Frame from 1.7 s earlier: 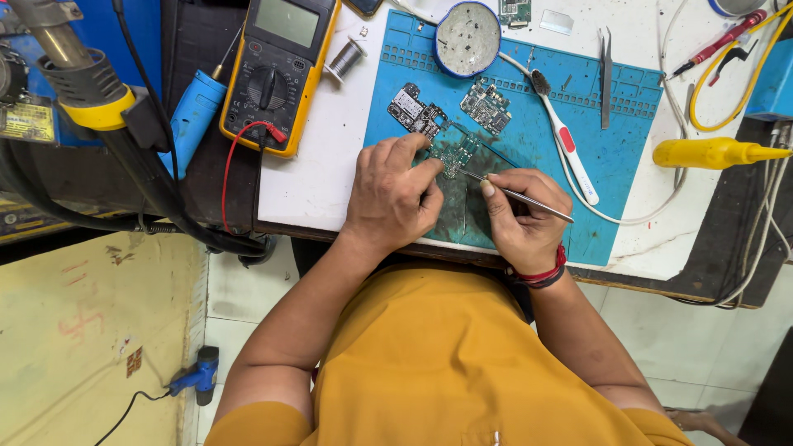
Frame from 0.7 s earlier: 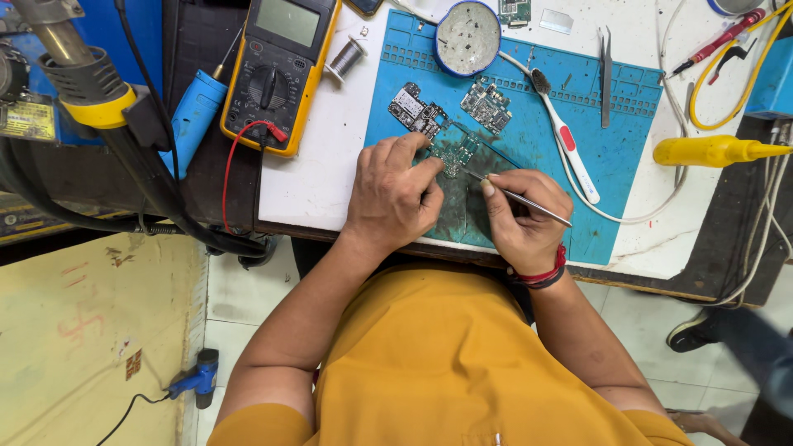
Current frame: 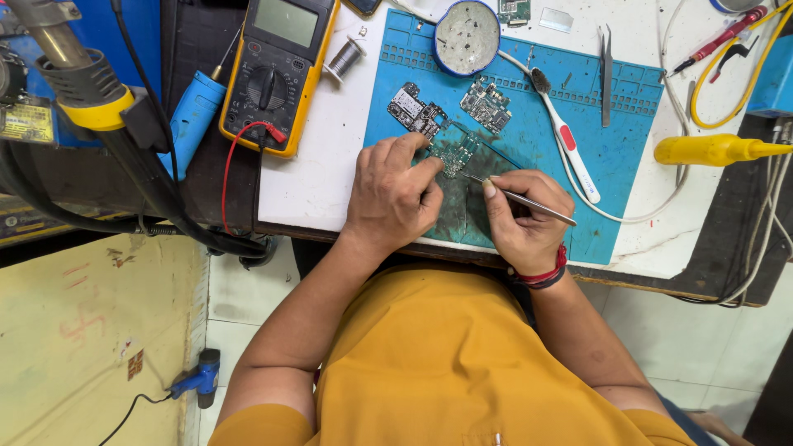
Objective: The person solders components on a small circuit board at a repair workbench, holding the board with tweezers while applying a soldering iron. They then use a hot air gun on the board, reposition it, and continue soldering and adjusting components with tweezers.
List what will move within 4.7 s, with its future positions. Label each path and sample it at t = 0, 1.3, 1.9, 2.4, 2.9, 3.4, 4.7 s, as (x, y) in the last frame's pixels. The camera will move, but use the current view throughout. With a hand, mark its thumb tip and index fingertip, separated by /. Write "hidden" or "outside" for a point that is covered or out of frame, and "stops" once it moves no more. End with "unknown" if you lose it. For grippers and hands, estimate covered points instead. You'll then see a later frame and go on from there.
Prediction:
straight steel tweezers: (520, 198) (515, 205) (500, 216) (503, 216) (508, 213) stops
right hand: (490, 183)/(497, 182) (481, 190)/(487, 187) (477, 203)/(483, 196) (478, 202)/(483, 194) (482, 198)/(488, 192) (481, 197)/(485, 188) (480, 195)/(484, 187)

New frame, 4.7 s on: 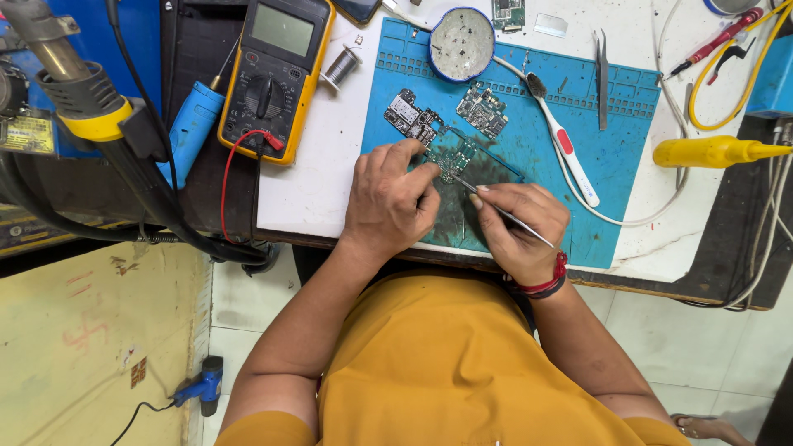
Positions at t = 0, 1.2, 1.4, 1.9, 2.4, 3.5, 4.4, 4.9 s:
straight steel tweezers: (504, 212) (509, 207) (511, 207) (513, 204) (498, 222) (276, 362) (361, 263) hidden
dark gray soldering iron: hidden hidden hidden outside outside outside (529, 190) (315, 229)
left hand: (428, 185)/(432, 170) (431, 182)/(435, 168) (431, 182)/(435, 168) (431, 176)/(435, 163) (448, 215)/(468, 191) (318, 339)/(309, 333) (380, 283)/(387, 274) (322, 326)/(323, 320)
right hand: (479, 198)/(482, 190) (482, 196)/(487, 187) (483, 195)/(488, 187) (483, 190)/(490, 183) (469, 214)/(481, 202) (257, 53)/(240, 32) (463, 241)/(473, 240) (328, 290)/(279, 279)

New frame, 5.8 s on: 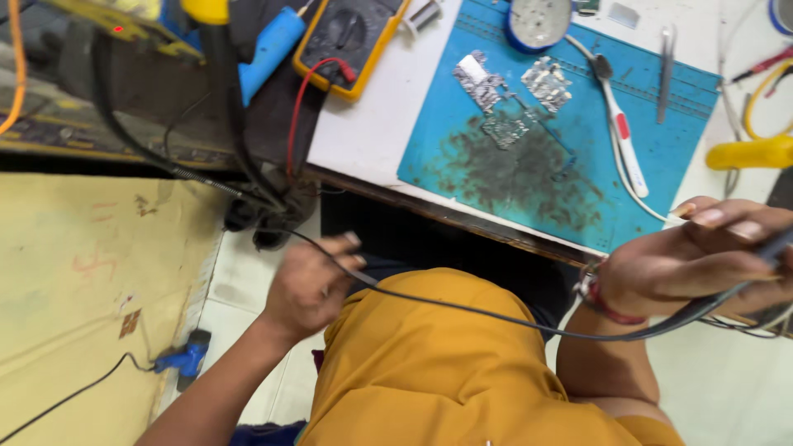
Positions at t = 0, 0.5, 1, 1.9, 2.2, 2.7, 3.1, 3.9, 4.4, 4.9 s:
straight steel tweezers: hidden (389, 294) (428, 183) (447, 144) stops
dark gray soldering iron: (771, 249) (615, 201) (554, 174) (556, 226) stops
left hand: (346, 276)/(353, 265) (366, 299)/(378, 289) (432, 173)/(439, 151) (480, 147)/(472, 141) stops
right hand: (737, 259)/(792, 207) (609, 194)/(620, 173) (526, 168)/(554, 137) (529, 183)/(536, 184) stops

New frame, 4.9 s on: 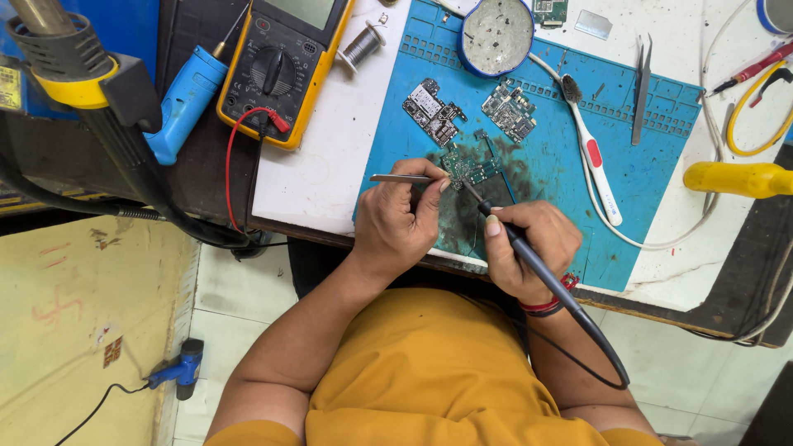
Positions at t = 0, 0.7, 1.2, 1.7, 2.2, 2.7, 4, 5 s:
dark gray soldering iron: (527, 253) (531, 252) (529, 253) (531, 251) (533, 231) (519, 266) (529, 256) (530, 255)
right hand: (494, 214)/(502, 216) (497, 212)/(505, 214) (497, 213)/(503, 215) (496, 212)/(503, 214) (510, 196)/(519, 173) (488, 246)/(526, 212) (488, 208)/(496, 208) (490, 206)/(498, 207)

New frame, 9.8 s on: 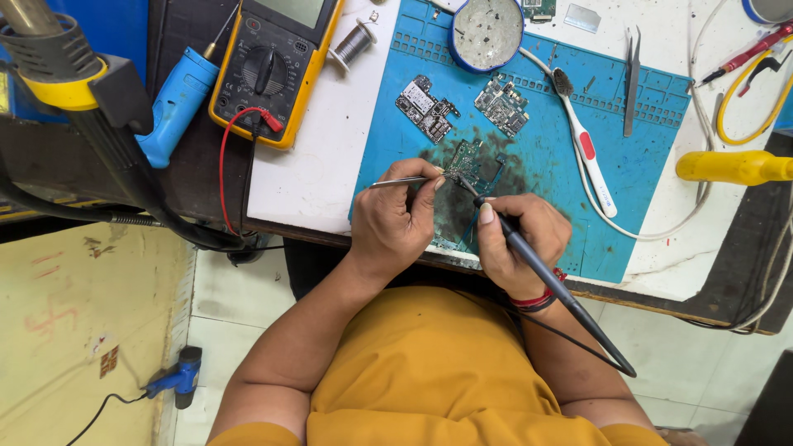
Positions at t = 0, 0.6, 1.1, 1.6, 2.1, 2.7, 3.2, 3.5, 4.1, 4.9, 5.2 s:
straight steel tweezers: (411, 180) (411, 181) (411, 182) (379, 212) hidden hidden hidden (279, 225) (332, 224) (404, 180) (404, 183)
dark gray soldering iron: (527, 254) (524, 254) (525, 255) (501, 228) (493, 217) (495, 208) (493, 222) (492, 220) (506, 211) (530, 237) (527, 237)
green circuit board with long thin arm: (472, 166) (472, 166) (472, 167) (467, 165) (477, 164) (475, 178) (473, 176) (474, 182) (467, 184) (459, 189) (460, 189)
left hand: (438, 178)/(432, 172) (437, 180)/(431, 172) (438, 181)/(430, 173) (403, 218)/(422, 233) outside unknown
right hand: (486, 203)/(493, 206) (486, 203)/(492, 207) (486, 204)/(493, 208) (478, 191)/(490, 169) (466, 184)/(492, 163) (460, 188)/(492, 157) (464, 202)/(495, 154) (463, 218)/(488, 158) (463, 201)/(507, 156) (501, 204)/(504, 202) (495, 202)/(500, 203)

